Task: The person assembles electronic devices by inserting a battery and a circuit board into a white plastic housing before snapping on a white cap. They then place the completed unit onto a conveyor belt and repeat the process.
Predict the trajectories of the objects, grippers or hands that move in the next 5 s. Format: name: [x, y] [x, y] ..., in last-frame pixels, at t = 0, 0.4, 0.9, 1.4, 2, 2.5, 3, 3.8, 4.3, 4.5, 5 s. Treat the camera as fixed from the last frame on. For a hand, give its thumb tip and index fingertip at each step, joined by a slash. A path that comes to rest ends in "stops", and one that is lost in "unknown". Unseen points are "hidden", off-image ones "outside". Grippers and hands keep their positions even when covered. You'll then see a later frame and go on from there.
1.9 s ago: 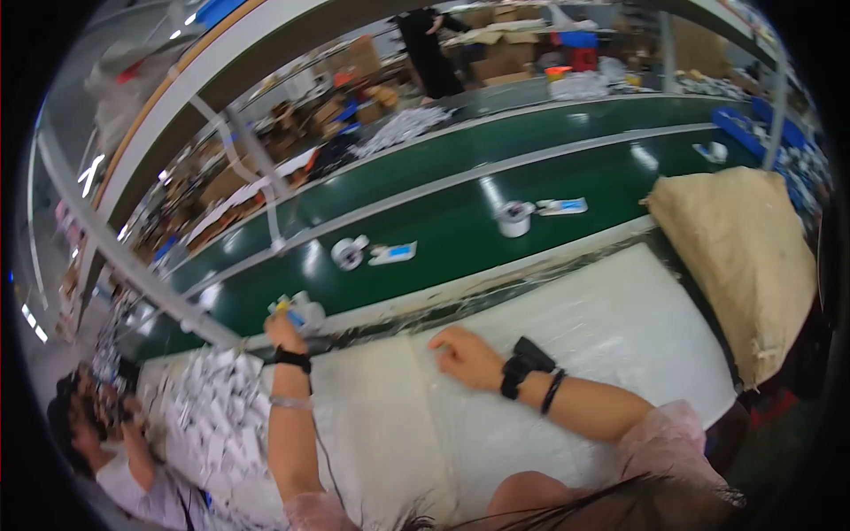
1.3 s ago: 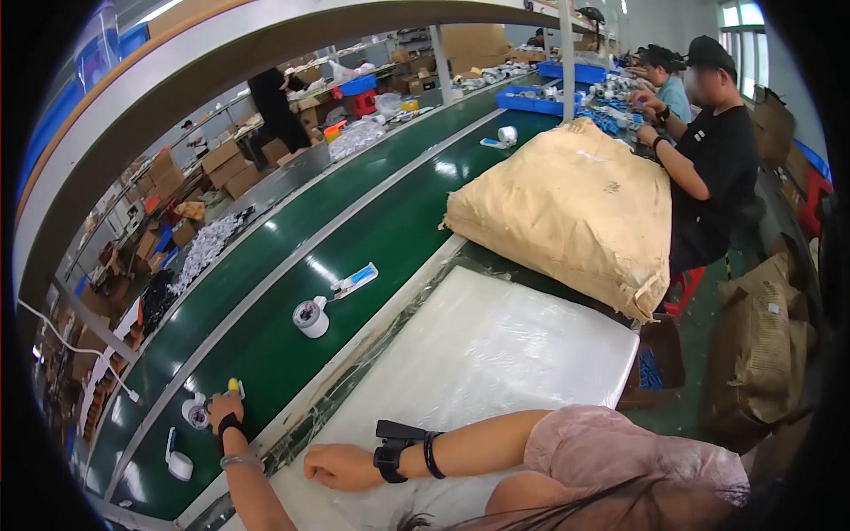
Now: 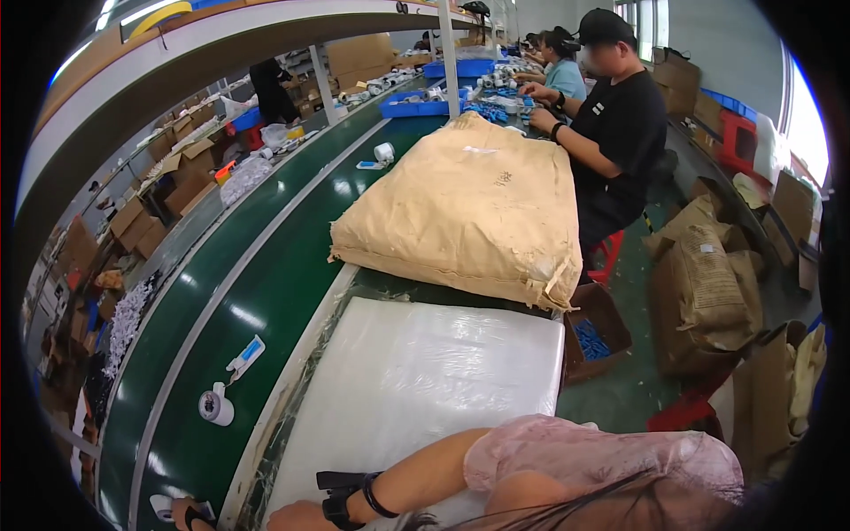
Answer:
white device with round head and blue battery: [167, 507] [175, 508] [280, 482] [282, 499] outside outside outside outside outside outside outside
left hand: [184, 505]/[191, 516] [181, 507]/[182, 506] [221, 511]/[218, 500] outside outside outside outside outside outside outside outside

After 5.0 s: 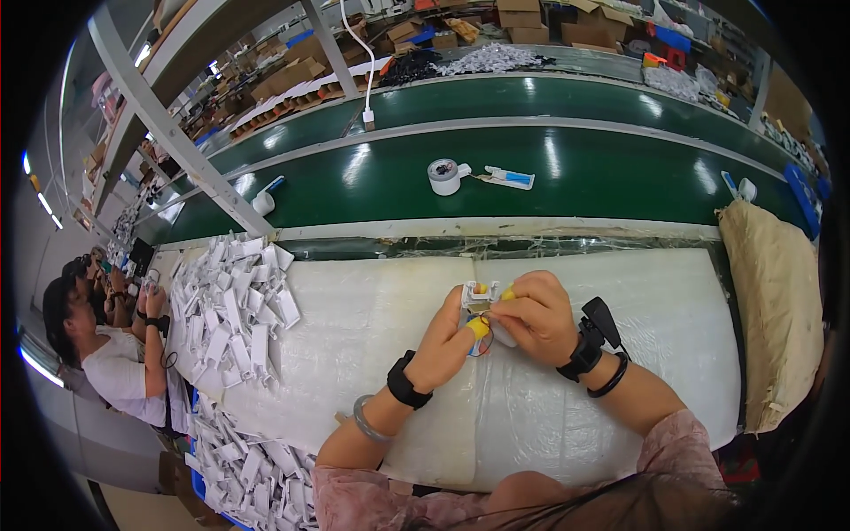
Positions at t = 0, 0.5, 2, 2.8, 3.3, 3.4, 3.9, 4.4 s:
left hand: [479, 321]/[486, 291] [481, 327]/[490, 299] [484, 320]/[485, 291] [483, 320]/[490, 299] [491, 320]/[490, 286] [493, 324]/[488, 285] stops

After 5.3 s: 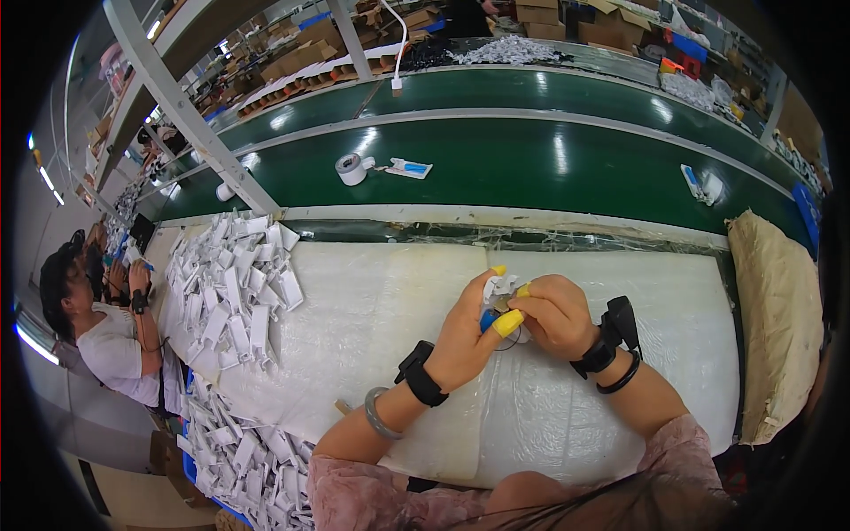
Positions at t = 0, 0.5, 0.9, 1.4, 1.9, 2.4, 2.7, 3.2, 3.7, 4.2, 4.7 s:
left hand: [509, 318]/[498, 271] [511, 321]/[502, 276] [499, 316]/[501, 281] [502, 309]/[505, 289] [499, 308]/[508, 291] [504, 309]/[515, 288] [505, 307]/[515, 290] [505, 307]/[515, 290] [505, 309]/[516, 283] [504, 306]/[516, 292] [500, 298]/[513, 285]

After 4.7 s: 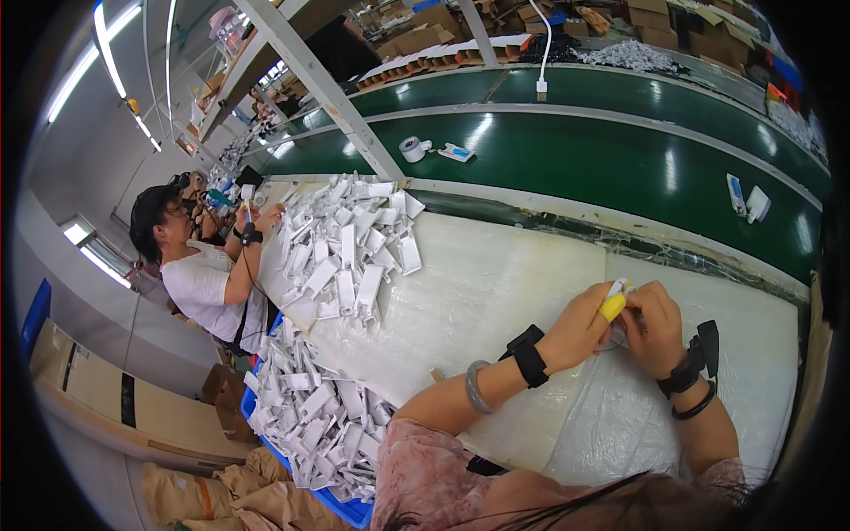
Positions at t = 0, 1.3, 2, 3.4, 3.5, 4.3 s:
white device with round head and blue battery: [618, 303] [648, 300] [594, 156] [580, 137] stops
white device with round head and blue battery: [430, 150] [430, 150] [430, 150] [407, 153] [408, 153] [600, 265]
left hand: [614, 300]/[626, 291] [593, 285]/[604, 275] [542, 153]/[545, 146] [437, 157]/[426, 161] [438, 157]/[427, 160] [531, 317]/[544, 311]

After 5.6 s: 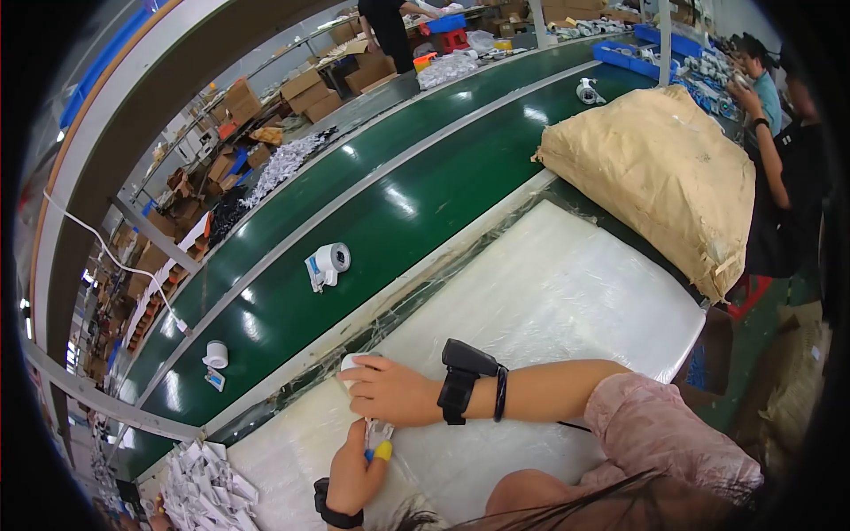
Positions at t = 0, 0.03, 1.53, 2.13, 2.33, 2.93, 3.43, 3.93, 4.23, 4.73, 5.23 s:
white device with round head and blue battery: [368, 414] [368, 413] [344, 445] [342, 451] [332, 461] [288, 489] [313, 465] [336, 451] stops
left hand: [382, 450]/[367, 421] [381, 451]/[367, 423] [338, 436]/[335, 417] [330, 436]/[334, 418] [345, 430]/[351, 408] [354, 421]/[355, 404] [349, 431]/[351, 411] [364, 410]/[368, 393] [364, 412]/[369, 396] [348, 430]/[353, 414] [368, 448]/[365, 426]
right hand: [371, 406]/[360, 401] [372, 409]/[363, 405] [370, 437]/[348, 425] [363, 438]/[364, 430] [383, 436]/[381, 434] [382, 421]/[365, 424] [381, 429]/[368, 429] [361, 431]/[355, 428] [363, 426]/[360, 424] [360, 434]/[356, 428] [361, 441]/[355, 438]

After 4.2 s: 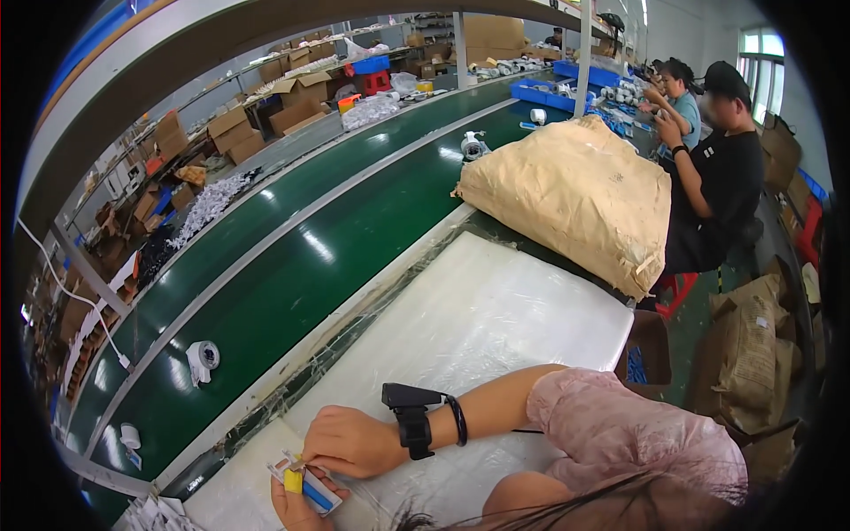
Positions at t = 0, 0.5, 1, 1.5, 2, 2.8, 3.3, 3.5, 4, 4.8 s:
white device with round head and blue battery: [307, 483] [306, 481] [303, 483] [274, 484] [280, 483] [280, 485] [279, 484] [279, 483] [277, 490] [233, 381]
left hand: [315, 448]/[317, 432] [302, 469]/[304, 453] [327, 484]/[319, 462] [311, 483]/[295, 452] [322, 482]/[304, 450] [322, 483]/[304, 449] [321, 475]/[304, 448] [319, 474]/[307, 449] [306, 472]/[306, 453] [204, 378]/[219, 372]
right hand: [318, 461]/[315, 459] [317, 469]/[311, 463] [319, 476]/[313, 473] [334, 467]/[318, 467] [334, 463]/[320, 463] [332, 461]/[322, 461] [332, 462]/[323, 460] [331, 462]/[322, 459] [328, 463]/[309, 452] [341, 466]/[333, 463]

